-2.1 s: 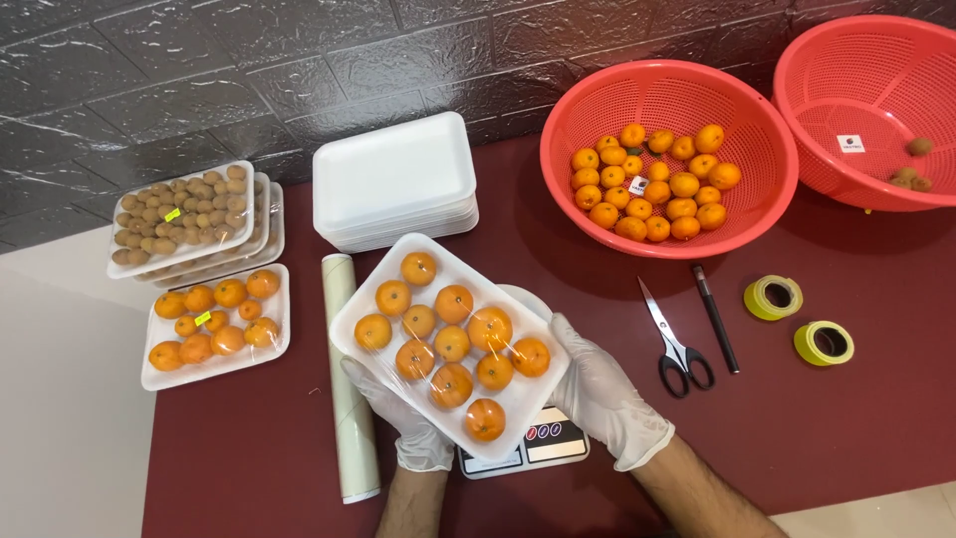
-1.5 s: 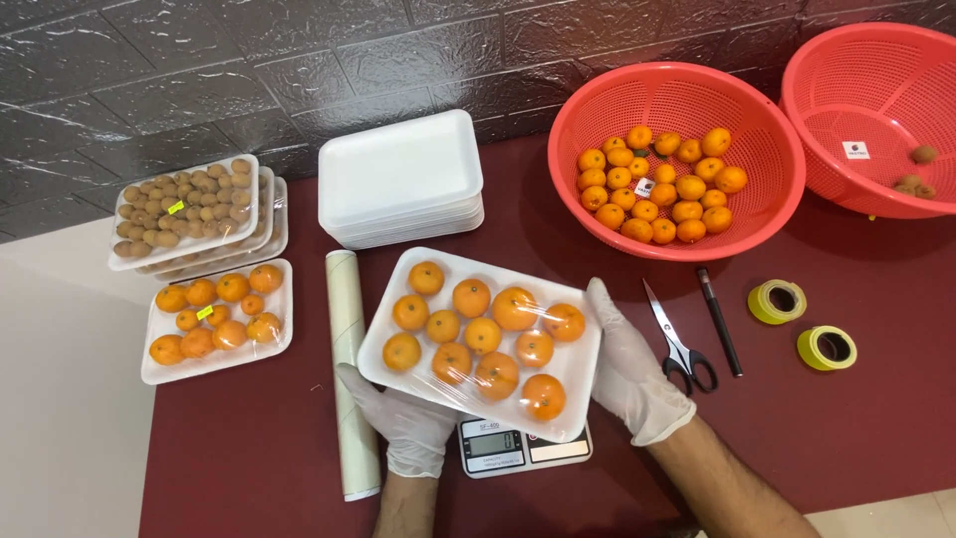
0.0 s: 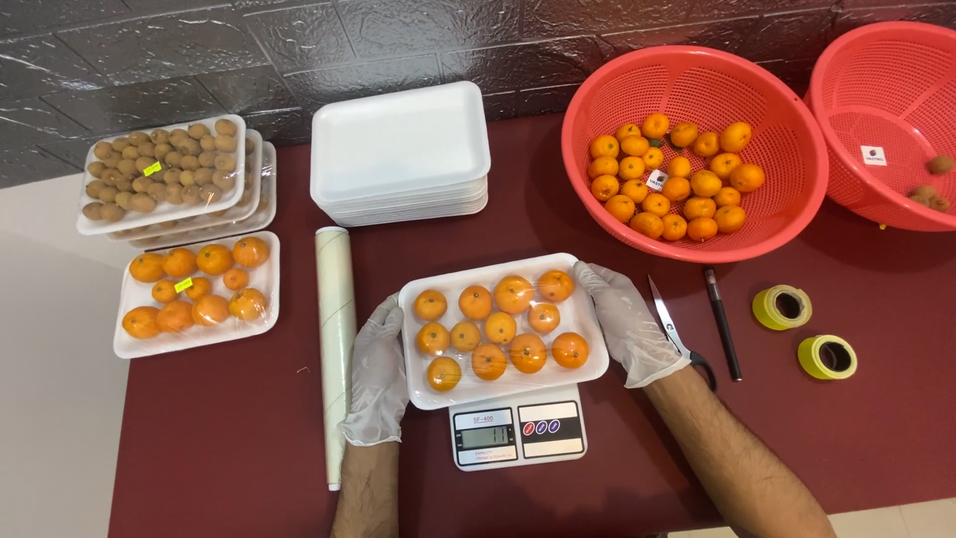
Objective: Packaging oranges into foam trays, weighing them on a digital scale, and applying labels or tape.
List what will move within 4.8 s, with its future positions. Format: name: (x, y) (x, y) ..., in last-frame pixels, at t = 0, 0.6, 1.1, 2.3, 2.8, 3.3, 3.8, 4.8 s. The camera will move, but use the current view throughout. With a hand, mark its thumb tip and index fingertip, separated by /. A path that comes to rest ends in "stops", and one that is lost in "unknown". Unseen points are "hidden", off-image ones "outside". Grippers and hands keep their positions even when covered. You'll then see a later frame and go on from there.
yellow label roll: (781, 308) (781, 308) (781, 308) (781, 308) (781, 308) (781, 308) (788, 307) (715, 372)
left hand: (397, 310)/(406, 294) (399, 300)/(407, 286) (397, 300)/(403, 271) (390, 318)/(382, 287) (487, 340)/(497, 316) (679, 377)/(689, 368) (722, 362)/(729, 343) (696, 383)/(708, 382)
right hand: (571, 260)/(560, 275) (581, 269)/(568, 271) (583, 288)/(578, 254) (612, 296)/(611, 261) (628, 322)/(620, 303) (756, 338)/(771, 317) (793, 332)/(783, 327) (727, 394)/(717, 371)

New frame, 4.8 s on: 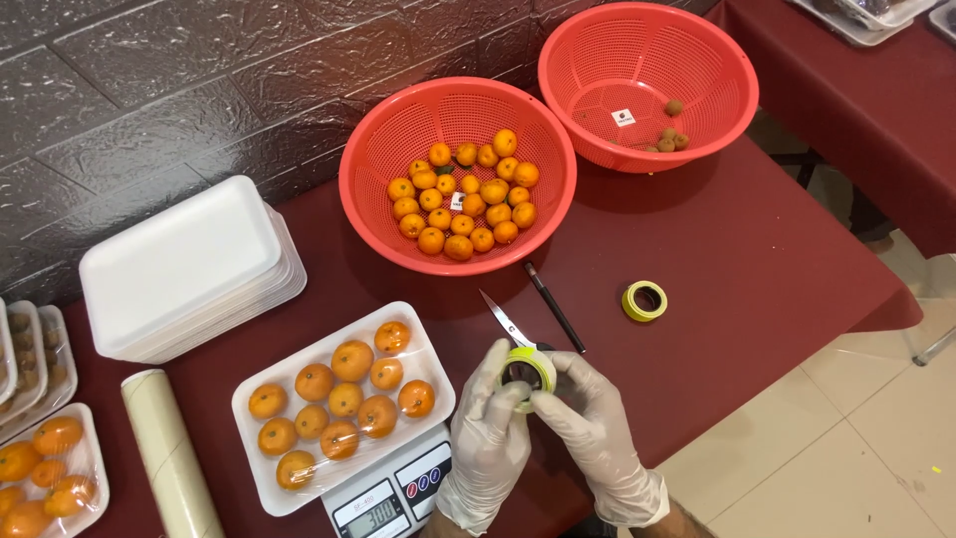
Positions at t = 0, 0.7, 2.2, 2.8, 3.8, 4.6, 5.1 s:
yellow label roll: (524, 374) (509, 407) (402, 431) (398, 432) (399, 433) (405, 431) (408, 423)
left hand: (515, 390)/(521, 386) (500, 427)/(480, 391) (419, 453)/(403, 441) (419, 448)/(408, 444) (424, 450)/(410, 445) (422, 443)/(413, 444) (419, 436)/(411, 440)
right hand: (531, 393)/(528, 371) (520, 415)/(515, 369) (433, 439)/(430, 426) (436, 441)/(423, 435) (430, 446)/(425, 431) (434, 435)/(434, 433) (440, 429)/(439, 437)

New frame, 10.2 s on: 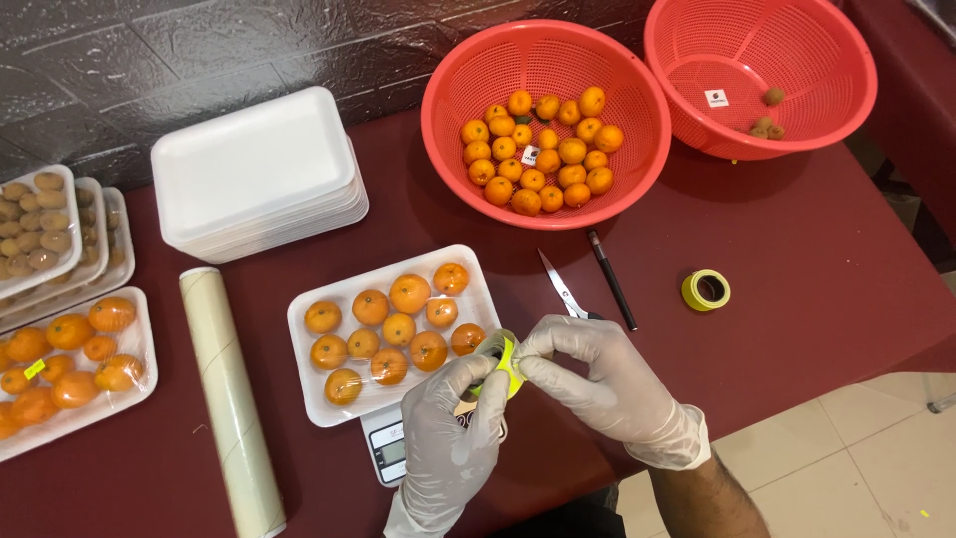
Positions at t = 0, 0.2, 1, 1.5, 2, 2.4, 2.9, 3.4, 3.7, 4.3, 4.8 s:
yellow label roll: (497, 363) (515, 347) (659, 247) (653, 259) stops
small yellow sticker label: hidden (551, 352) (694, 279) (693, 287) (569, 336) (486, 344) (400, 353) (395, 333) (393, 337) hidden hidden
left hand: (496, 377)/(502, 381) (511, 356)/(519, 360) (671, 262)/(661, 259) (660, 281)/(666, 272) (564, 344)/(565, 338) (427, 375)/(431, 376) (373, 354)/(374, 357) (376, 330)/(380, 333) (376, 331)/(373, 323) (385, 331)/(366, 320) (386, 329)/(363, 318)
right hand: (521, 364)/(526, 378) (554, 345)/(549, 358) (700, 279)/(702, 270) (697, 290)/(712, 269) (577, 343)/(578, 338) (448, 376)/(447, 370) (397, 351)/(391, 318) (398, 323)/(383, 292) (399, 327)/(382, 295) (402, 321)/(387, 297) (405, 319)/(392, 299)

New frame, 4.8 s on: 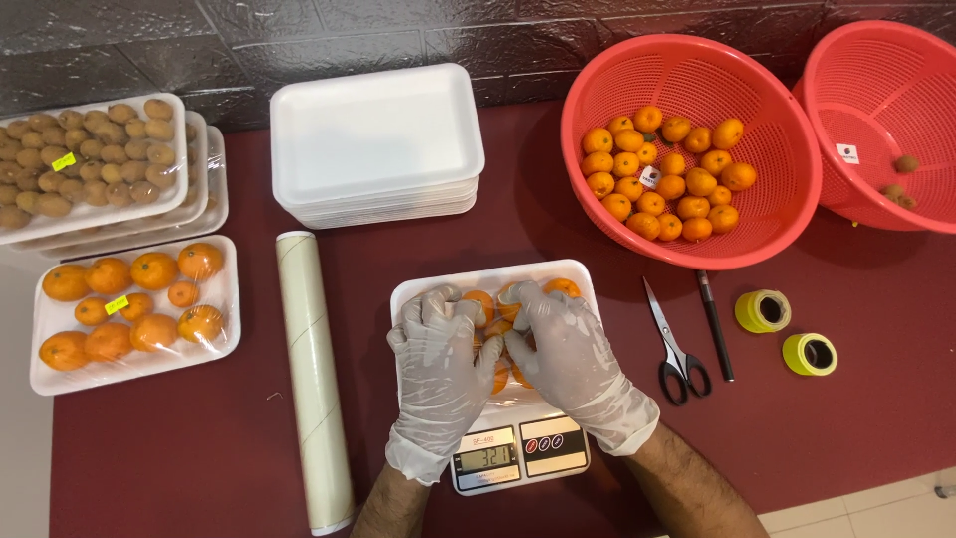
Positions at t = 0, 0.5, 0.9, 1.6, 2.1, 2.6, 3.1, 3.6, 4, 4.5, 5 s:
black pen: (715, 326) (715, 326) (715, 326) (715, 326) (713, 329) (771, 378) (816, 422) (749, 387) (643, 341) (636, 333) (680, 358)
left hand: (495, 338)/(474, 322) (499, 333)/(480, 318) (500, 338)/(476, 308) (613, 382)/(617, 389) (709, 371)/(738, 335) (726, 369)/(733, 353) (771, 421)/(753, 410) (440, 358)/(436, 360) (399, 345)/(389, 352) (394, 363)/(380, 365) (438, 340)/(402, 305)
right hand: (520, 332)/(510, 309) (524, 333)/(520, 298) (517, 329)/(521, 298) (707, 330)/(715, 314) (722, 344)/(723, 339) (775, 389)/(786, 370) (742, 416)/(733, 401) (731, 362)/(723, 355) (607, 341)/(618, 322) (607, 337)/(608, 310) (650, 341)/(645, 318)

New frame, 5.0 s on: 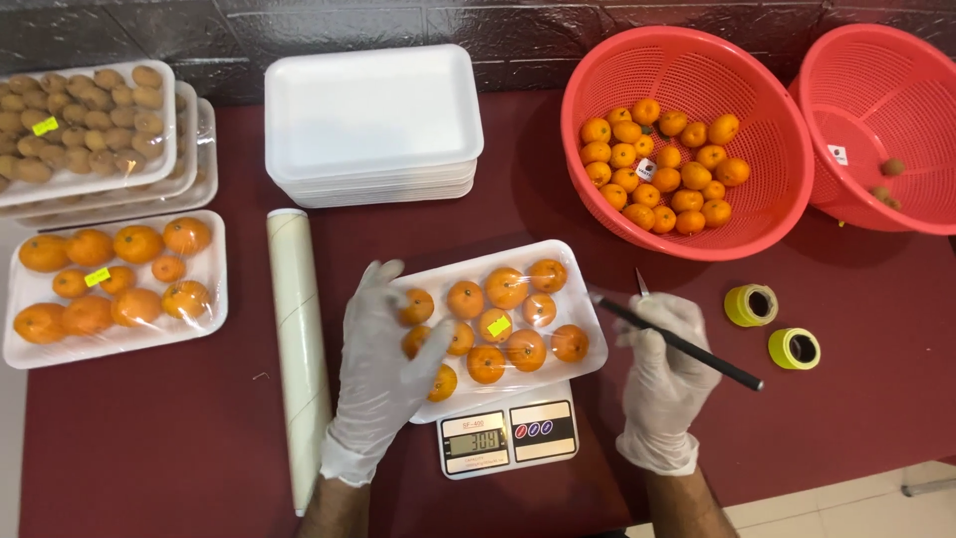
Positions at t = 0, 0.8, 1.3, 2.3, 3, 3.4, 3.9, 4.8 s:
black pen: (677, 342) (550, 376) (585, 374) (564, 351) (555, 346) stops
left hand: (436, 321)/(400, 283) (495, 328)/(452, 278) (489, 321)/(447, 275) stops
right hand: (649, 324)/(643, 303) (511, 332)/(503, 317) (523, 338)/(522, 316) (502, 330)/(505, 331) (495, 330)/(494, 331) stops

